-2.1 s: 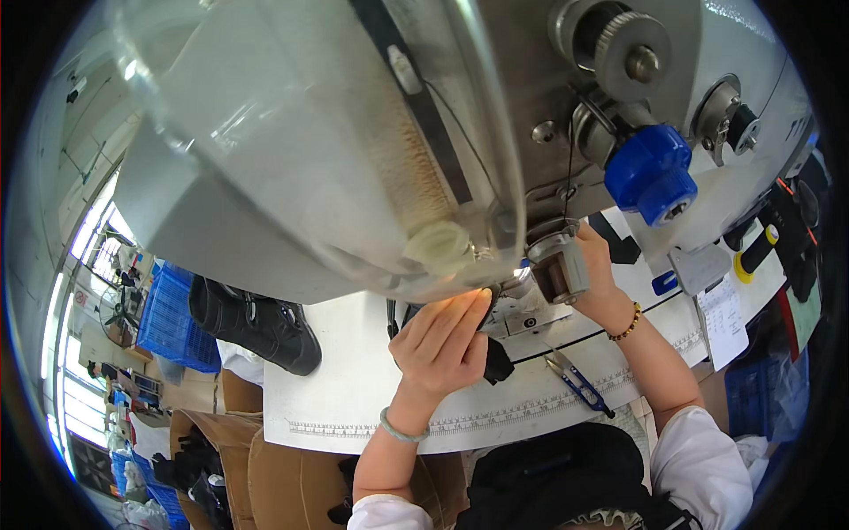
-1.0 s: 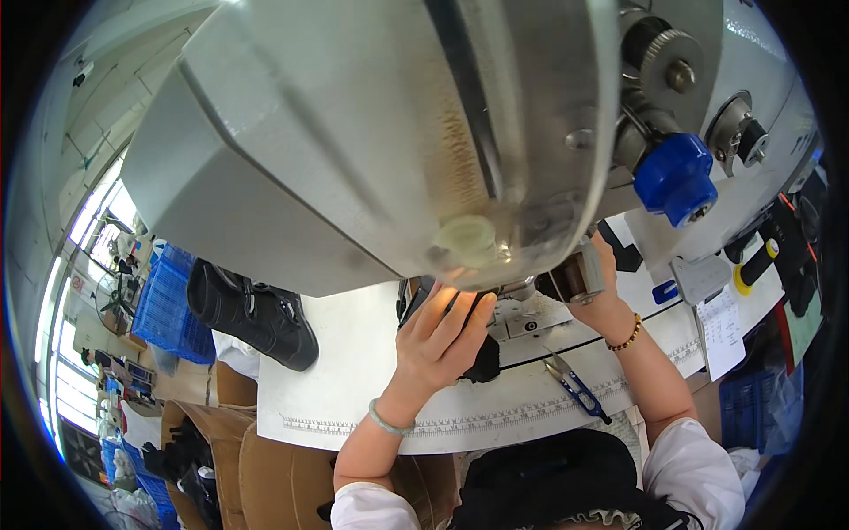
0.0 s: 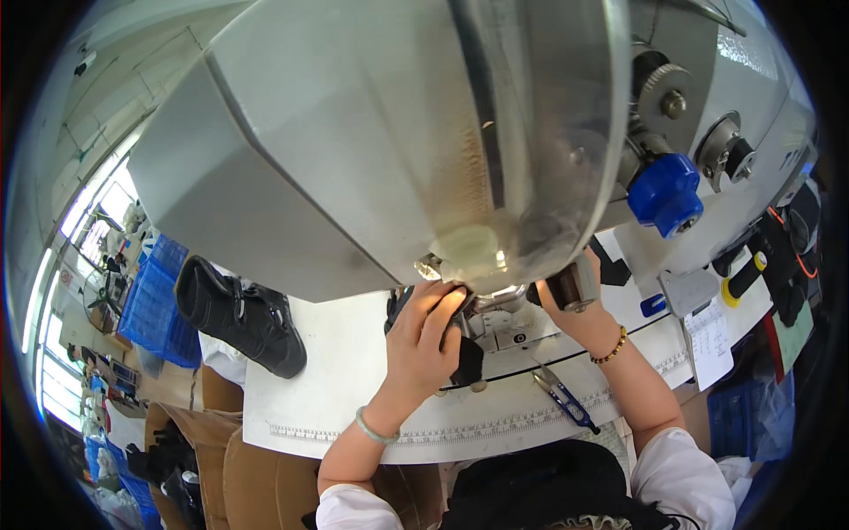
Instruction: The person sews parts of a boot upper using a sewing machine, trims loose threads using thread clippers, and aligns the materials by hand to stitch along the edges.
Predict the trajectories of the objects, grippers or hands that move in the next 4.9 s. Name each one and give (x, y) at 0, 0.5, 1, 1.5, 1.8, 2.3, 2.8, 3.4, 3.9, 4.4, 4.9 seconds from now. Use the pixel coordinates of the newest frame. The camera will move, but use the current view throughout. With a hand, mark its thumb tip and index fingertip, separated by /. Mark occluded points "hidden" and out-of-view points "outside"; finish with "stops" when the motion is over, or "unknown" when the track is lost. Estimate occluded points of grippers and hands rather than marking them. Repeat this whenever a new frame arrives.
black boot upper with straps: (458, 334) (437, 318) (398, 318) (389, 323) (409, 321) (388, 330) (385, 330) (383, 331) (378, 328) (373, 341) (373, 336)
left hand: (448, 320)/(461, 292) (442, 308)/(458, 289) (458, 333)/(467, 300) (460, 346)/(454, 315) (335, 324)/(295, 307) (457, 343)/(437, 304) (458, 331)/(472, 310) (451, 337)/(470, 309) (456, 341)/(477, 308) (458, 339)/(472, 320) (459, 330)/(477, 304)
right hand: (536, 265)/(528, 261) (531, 266)/(527, 263) (514, 246)/(517, 245) (541, 240)/(536, 238) (473, 344)/(470, 336) (479, 330)/(473, 330) (488, 332)/(486, 336) (483, 349)/(477, 336) (476, 352)/(472, 331) (478, 353)/(474, 336) (477, 345)/(470, 326)

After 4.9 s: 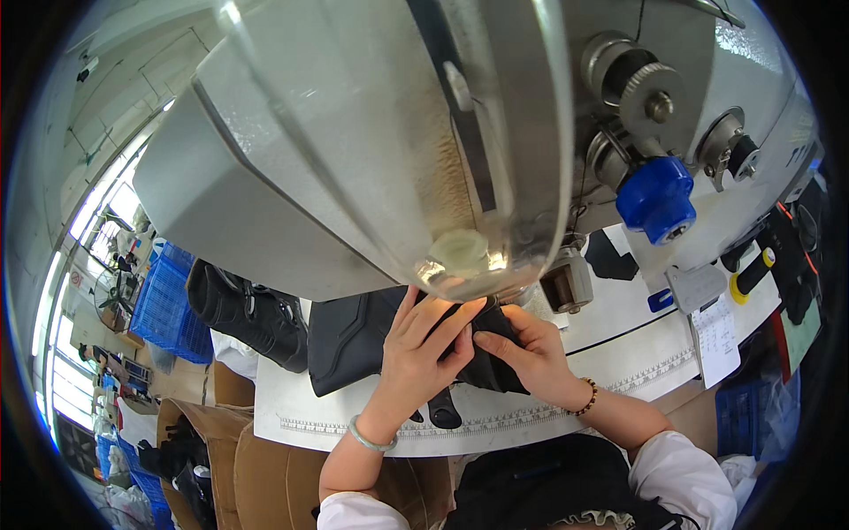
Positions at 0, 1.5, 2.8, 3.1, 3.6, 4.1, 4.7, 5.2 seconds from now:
black boot upper with straps: (379, 331) (415, 338) (434, 362) (470, 384) (475, 380) (479, 381) stops
left hand: (464, 325)/(481, 300) (464, 298)/(445, 265) (464, 304)/(451, 268) (483, 304)/(467, 282) (485, 301)/(469, 273) (485, 318)/(472, 275) (487, 314)/(473, 293) (486, 309)/(462, 292)
right hand: (482, 340)/(475, 321) (476, 326)/(477, 337) (507, 324)/(504, 324) (530, 306)/(522, 299) (525, 285)/(528, 294) (527, 270)/(527, 285) (531, 268)/(530, 277) (531, 273)/(535, 274)

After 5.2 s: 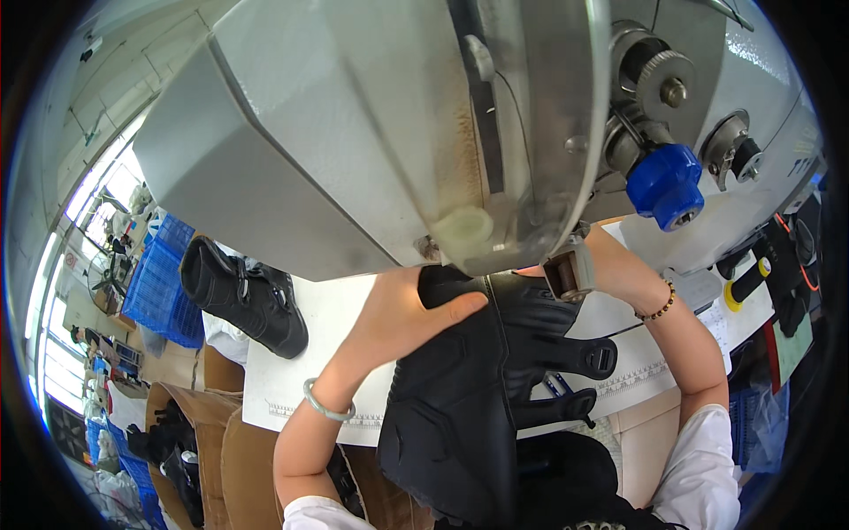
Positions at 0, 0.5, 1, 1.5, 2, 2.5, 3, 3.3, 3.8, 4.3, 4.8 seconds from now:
black boot upper with straps: (475, 368) (470, 368) (468, 365) (460, 362) (436, 356) (415, 342) (404, 330) (397, 317) (410, 310) (411, 318) (409, 307)
left hand: (483, 300)/(459, 282) (473, 305)/(457, 253) (473, 299)/(456, 256) (422, 478)/(436, 451) (318, 441)/(362, 428) (249, 378)/(280, 395) (288, 382)/(282, 360) (274, 332)/(275, 321) (282, 295)/(293, 304) (453, 389)/(468, 364) (444, 355)/(473, 320)
right hand: (529, 266)/(533, 267) (529, 264)/(532, 268) (534, 262)/(542, 264) (534, 257)/(529, 256) (528, 267)/(525, 282) (525, 277)/(522, 299) (516, 306)/(499, 304) (507, 309)/(489, 305) (490, 366)/(488, 337) (491, 376)/(485, 362) (497, 337)/(485, 310)

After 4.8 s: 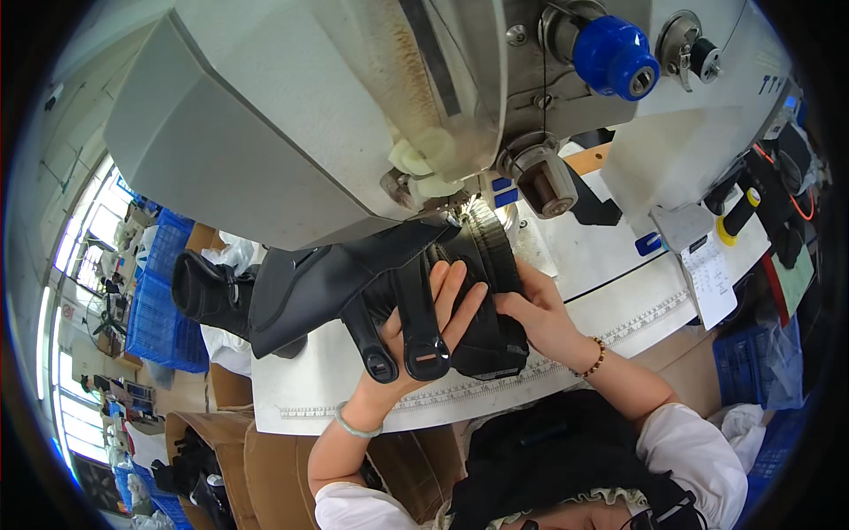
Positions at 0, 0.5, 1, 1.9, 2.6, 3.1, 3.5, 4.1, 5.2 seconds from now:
left hand: (442, 322)/(464, 281) (437, 330)/(480, 282) (446, 327)/(478, 275) (461, 328)/(484, 279) (442, 324)/(475, 265) (437, 321)/(471, 255) (452, 322)/(479, 267) (458, 316)/(478, 260) (450, 320)/(481, 273)

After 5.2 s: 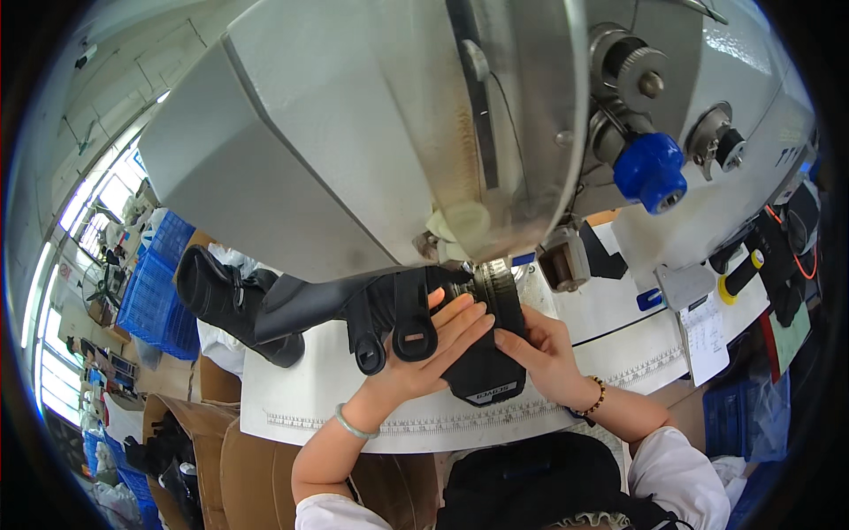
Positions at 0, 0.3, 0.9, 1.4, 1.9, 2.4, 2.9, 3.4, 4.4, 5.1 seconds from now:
left hand: (450, 356)/(486, 317) (447, 353)/(484, 309) (452, 341)/(480, 321) (446, 345)/(473, 313) (441, 340)/(482, 316) (441, 343)/(481, 316) (439, 325)/(481, 299) (454, 318)/(480, 289) (475, 321)/(485, 305) (483, 337)/(497, 319)
right hand: (499, 335)/(485, 315) (498, 326)/(484, 309) (513, 316)/(493, 311) (499, 312)/(484, 310) (499, 333)/(488, 323) (494, 340)/(487, 320) (498, 325)/(487, 311) (497, 322)/(484, 309) (507, 322)/(500, 319) (525, 284)/(499, 306)

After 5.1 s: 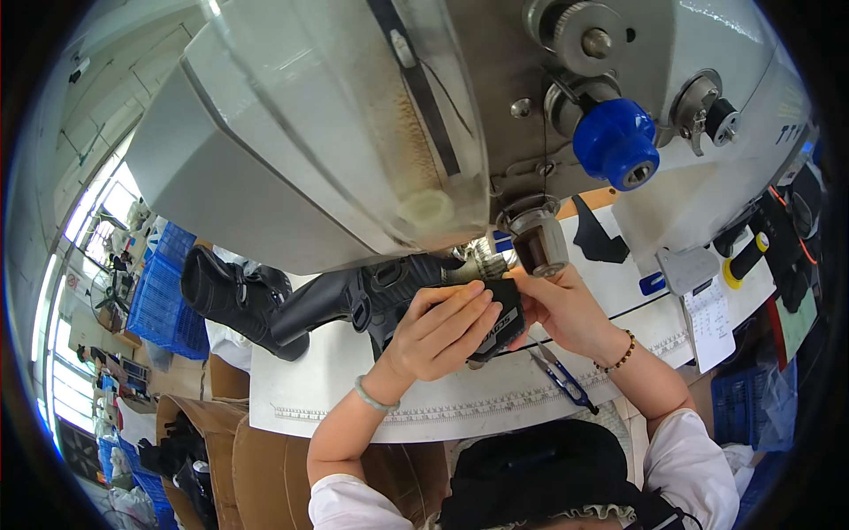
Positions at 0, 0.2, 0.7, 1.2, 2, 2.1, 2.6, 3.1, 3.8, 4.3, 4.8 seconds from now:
black boot upper with straps: (401, 291) (399, 289) (395, 289) (403, 286) (392, 309) (389, 312) (387, 290) (387, 288) (441, 287) (434, 280) (425, 285)
left hand: (478, 324)/(492, 307) (477, 324)/(492, 307) (472, 321)/(491, 307) (476, 323)/(493, 297) (485, 308)/(496, 292) (486, 313)/(498, 294) (481, 320)/(491, 280) (478, 322)/(489, 282) (455, 333)/(463, 309) (436, 268)/(466, 267) (472, 274)/(472, 273)
right hand: (519, 270)/(494, 293) (513, 282)/(493, 291) (508, 288)/(497, 303) (511, 289)/(503, 296) (483, 232)/(479, 223) (483, 221)/(474, 216) (497, 224)/(483, 206) (488, 216)/(483, 206) (500, 211)/(500, 212) (522, 271)/(507, 255) (518, 240)/(513, 231)

